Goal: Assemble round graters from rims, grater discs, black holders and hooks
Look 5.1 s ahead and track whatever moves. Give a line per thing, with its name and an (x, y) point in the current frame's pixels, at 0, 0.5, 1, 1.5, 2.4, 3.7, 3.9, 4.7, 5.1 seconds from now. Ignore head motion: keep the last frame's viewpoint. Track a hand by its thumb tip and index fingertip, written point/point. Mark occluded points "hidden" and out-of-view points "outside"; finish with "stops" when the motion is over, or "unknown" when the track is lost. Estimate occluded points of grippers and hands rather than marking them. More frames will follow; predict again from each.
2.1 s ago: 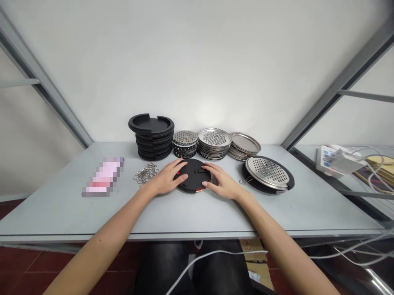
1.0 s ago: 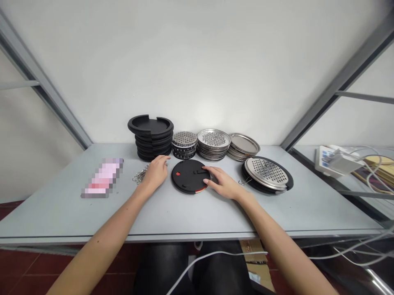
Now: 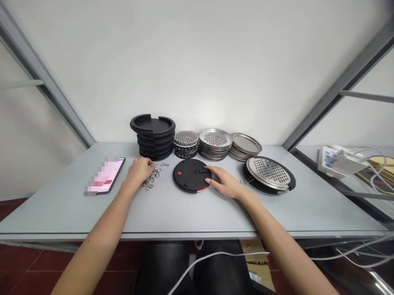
round grater in black holder with red dot: (192, 175) (192, 175) (192, 175) (194, 176) (198, 187) (196, 181) stops
small metal hook: hidden (169, 163) (208, 168) (206, 153) (208, 156) (203, 161) (201, 164) (196, 167) (197, 167)
left hand: (154, 167)/(153, 165) (170, 163)/(170, 164) (206, 169)/(209, 164) (197, 171)/(198, 162) (193, 169)/(185, 175) (198, 178)/(194, 167) (195, 168)/(194, 161) (195, 167)/(196, 169) (195, 166)/(196, 168)
right hand: (207, 180)/(204, 167) (208, 178)/(205, 166) (211, 172)/(207, 169) (211, 152)/(209, 152) (210, 156)/(209, 153) (206, 159)/(205, 159) (203, 163)/(202, 163) (199, 172)/(196, 165) (200, 170)/(197, 166)

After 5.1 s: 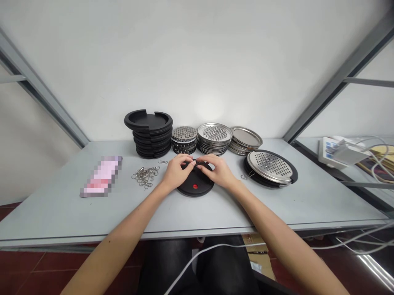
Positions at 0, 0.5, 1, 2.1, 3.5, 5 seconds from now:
round grater in black holder with red dot: (195, 178) (196, 177) (195, 177) (197, 188) stops
left hand: (194, 162)/(195, 164) (194, 163)/(196, 164) (194, 168)/(191, 157) (191, 162)/(193, 164) (190, 165)/(193, 167) (189, 168)/(191, 171)
right hand: (199, 166)/(196, 162) (200, 165)/(192, 161) (203, 161)/(197, 158) (199, 166)/(193, 162) (199, 166)/(192, 164) (198, 167)/(192, 169)

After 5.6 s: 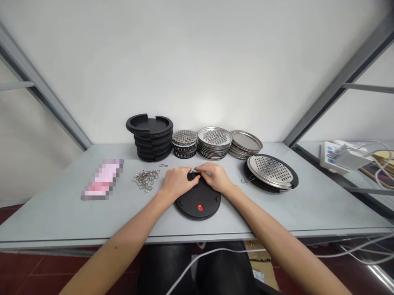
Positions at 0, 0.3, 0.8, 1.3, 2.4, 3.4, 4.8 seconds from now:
left hand: (197, 176)/(192, 175) (197, 179)/(190, 178) (196, 178)/(191, 170) (197, 176)/(195, 168) (197, 176)/(195, 171) (198, 177)/(198, 169) (193, 211)/(194, 171)

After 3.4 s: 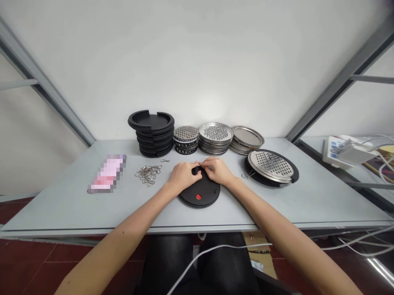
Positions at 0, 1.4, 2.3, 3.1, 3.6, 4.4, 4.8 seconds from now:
round grater in black holder with red dot: (199, 185) (200, 185) (203, 179) (197, 163) (201, 158) (201, 170) (189, 161)
left hand: (199, 171)/(199, 164) (194, 204)/(195, 166) (196, 189)/(198, 166) (191, 168)/(194, 162) (191, 166)/(186, 150) (195, 168)/(193, 162) (183, 157)/(182, 158)
right hand: (205, 166)/(196, 167) (205, 166)/(200, 162) (210, 157)/(205, 154) (211, 156)/(204, 153) (212, 152)/(209, 146) (207, 154)/(207, 159) (200, 171)/(198, 157)

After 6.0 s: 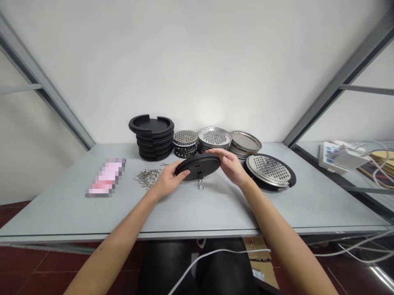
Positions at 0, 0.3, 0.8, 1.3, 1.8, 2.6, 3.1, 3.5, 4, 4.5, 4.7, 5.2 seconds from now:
round grater in black holder with red dot: (198, 166) (200, 168) (202, 167) (238, 164) (270, 162) (273, 164) stops
left hand: (189, 170)/(191, 165) (190, 175)/(193, 165) (183, 169)/(183, 153) (186, 169)/(190, 164) (187, 171)/(192, 168) (188, 172)/(193, 169) (188, 171)/(192, 170) (183, 170)/(187, 169) (180, 167)/(182, 167) (184, 163)/(186, 163) (185, 166)/(188, 163) (195, 175)/(195, 169)
right hand: (221, 159)/(210, 153) (211, 173)/(205, 162) (216, 170)/(207, 163) unknown

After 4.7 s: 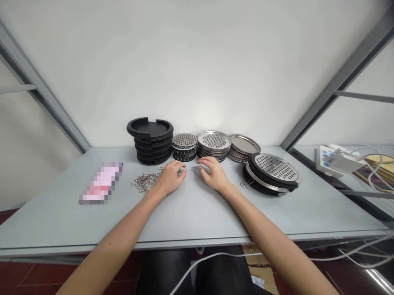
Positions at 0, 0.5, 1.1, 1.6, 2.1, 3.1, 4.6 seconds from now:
shallow round steel rim plate: (244, 144) (244, 144) (245, 144) (245, 144) (244, 142) (206, 151) (196, 178)
left hand: (184, 170)/(187, 167) (195, 179)/(195, 173) (194, 176)/(195, 173) (194, 176)/(196, 176) (196, 177)/(198, 177) (179, 161)/(176, 146) (189, 176)/(190, 169)
right hand: (201, 166)/(197, 163) (226, 152)/(228, 139) (228, 155)/(233, 148) (230, 153)/(232, 145) (235, 149)/(237, 137) (222, 153)/(219, 145) (197, 181)/(194, 176)

